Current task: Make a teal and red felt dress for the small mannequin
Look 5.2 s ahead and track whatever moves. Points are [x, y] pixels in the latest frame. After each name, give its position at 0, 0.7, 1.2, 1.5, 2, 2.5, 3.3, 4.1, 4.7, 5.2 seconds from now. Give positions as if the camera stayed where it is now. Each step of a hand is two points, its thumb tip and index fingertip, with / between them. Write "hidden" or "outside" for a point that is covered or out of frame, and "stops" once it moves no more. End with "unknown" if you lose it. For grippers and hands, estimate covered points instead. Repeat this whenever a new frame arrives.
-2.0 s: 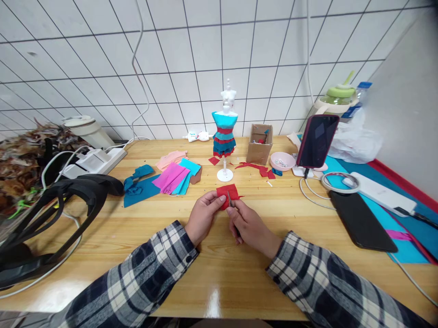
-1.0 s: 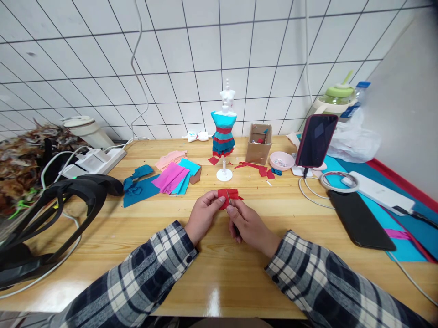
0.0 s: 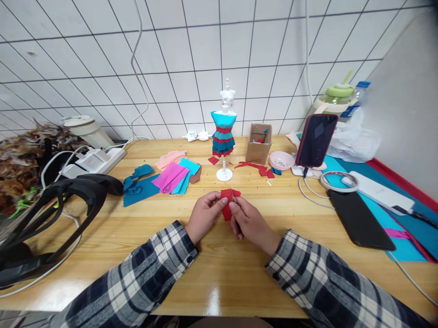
black thread snips: [234, 208] [234, 210] [233, 212] [233, 212] [234, 213] [234, 213] [233, 213] [234, 213] [246, 200] [254, 182]
larger red felt piece: [227, 202] [225, 204] [224, 204] [223, 203] [224, 199] [224, 198] [224, 198] [225, 198] [219, 193] [233, 196]
left hand: [230, 199]/[231, 200] [229, 198]/[229, 200] [227, 197]/[228, 200] [227, 197]/[227, 202] [226, 197]/[226, 201] [227, 197]/[228, 201] [228, 197]/[229, 200] [228, 197]/[229, 200] [221, 191]/[222, 193] [230, 195]/[231, 183]
right hand: [229, 203]/[227, 210] [229, 203]/[226, 210] [228, 205]/[223, 209] [227, 204]/[222, 208] [227, 204]/[224, 212] [226, 204]/[224, 210] [227, 205]/[225, 210] [227, 204]/[224, 209] [242, 190]/[240, 199] [250, 186]/[250, 180]

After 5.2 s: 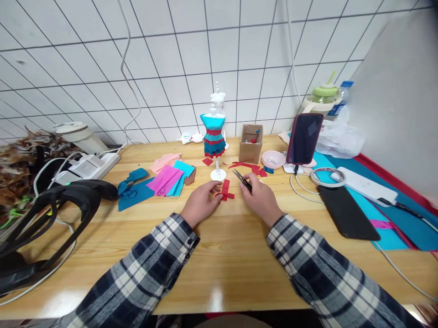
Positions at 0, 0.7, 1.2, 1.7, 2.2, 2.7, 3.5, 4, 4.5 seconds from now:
black thread snips: [243, 181] [238, 188] [233, 190] [234, 188] [229, 193] stops
larger red felt piece: [226, 196] [217, 193] stops
thin tape roll: hidden hidden hidden hidden [141, 186] [216, 194] [213, 195] [209, 199] [179, 186]
short white tape strip: hidden hidden hidden hidden hidden hidden hidden [221, 211] [231, 199]
left hand: [223, 195]/[224, 184] [221, 207]/[225, 198] [171, 187]/[173, 187] unknown
right hand: [242, 185]/[243, 180] [236, 190]/[234, 185] [238, 190]/[235, 185] [239, 188]/[234, 184] [236, 194]/[230, 188] [223, 205]/[223, 186] [228, 198]/[230, 201] [229, 214]/[227, 221] [231, 201]/[234, 198]

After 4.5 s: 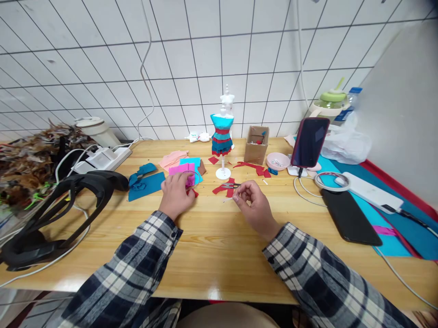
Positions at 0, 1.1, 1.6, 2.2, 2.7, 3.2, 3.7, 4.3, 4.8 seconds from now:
short white tape strip: [235, 194] [218, 190] [222, 193] [223, 195] [223, 200] [220, 197] [222, 198] [222, 198] [219, 196]
left hand: [193, 188]/[194, 177] [215, 199]/[229, 197] [215, 203]/[232, 199] [221, 209]/[232, 201] [225, 206]/[227, 211] [213, 206]/[226, 210] [222, 207]/[228, 209] [225, 207]/[228, 212] [221, 205]/[228, 209]
right hand: [235, 196]/[238, 193] [227, 203]/[223, 197] [228, 201]/[226, 200] [229, 202]/[227, 201] [226, 204]/[224, 205] [225, 204]/[220, 204] [226, 205]/[223, 204] [229, 205]/[229, 206] [226, 205]/[223, 204]

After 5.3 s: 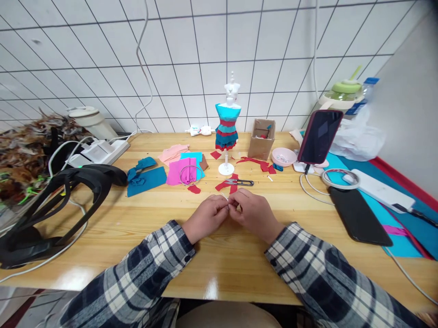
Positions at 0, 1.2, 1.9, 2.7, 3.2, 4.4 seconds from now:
short white tape strip: [227, 201] [225, 201] [228, 195] [225, 197] [231, 199] [257, 138]
left hand: [228, 207]/[233, 215] [224, 204]/[229, 212] [230, 207]/[232, 213] [225, 206]/[229, 215] [225, 207]/[230, 216] [218, 204]/[224, 212]
right hand: [232, 205]/[232, 206] [230, 205]/[226, 204] [232, 203]/[229, 204] [231, 206]/[226, 204] [234, 203]/[235, 204] [267, 134]/[264, 134]

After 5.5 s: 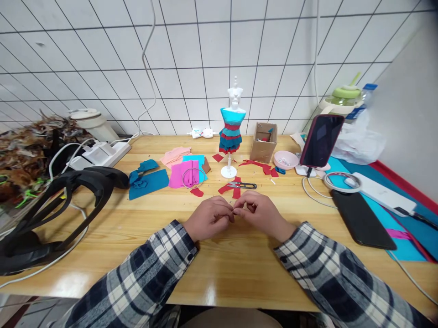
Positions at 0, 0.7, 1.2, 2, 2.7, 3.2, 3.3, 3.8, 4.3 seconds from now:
black thread snips: [243, 185] [243, 185] [243, 185] [243, 185] [243, 185] [243, 185] [243, 185] [249, 179] [252, 180]
narrow red felt strip: [237, 188] [237, 188] [237, 188] [237, 188] [237, 188] [237, 188] [237, 188] [238, 195] [236, 198]
left hand: [226, 218]/[235, 225] [230, 207]/[227, 221] [228, 200]/[223, 215] [236, 208]/[238, 218] [236, 208]/[238, 217] [233, 208]/[236, 213] [233, 207]/[236, 207] [239, 206]/[240, 206] [236, 209]/[235, 207]
right hand: [234, 209]/[236, 209] [242, 197]/[241, 201] [246, 193]/[244, 186] [253, 196]/[249, 197] [268, 192]/[263, 194] [266, 190]/[264, 190] [264, 187]/[261, 184] [253, 183]/[252, 179] [240, 207]/[240, 206]

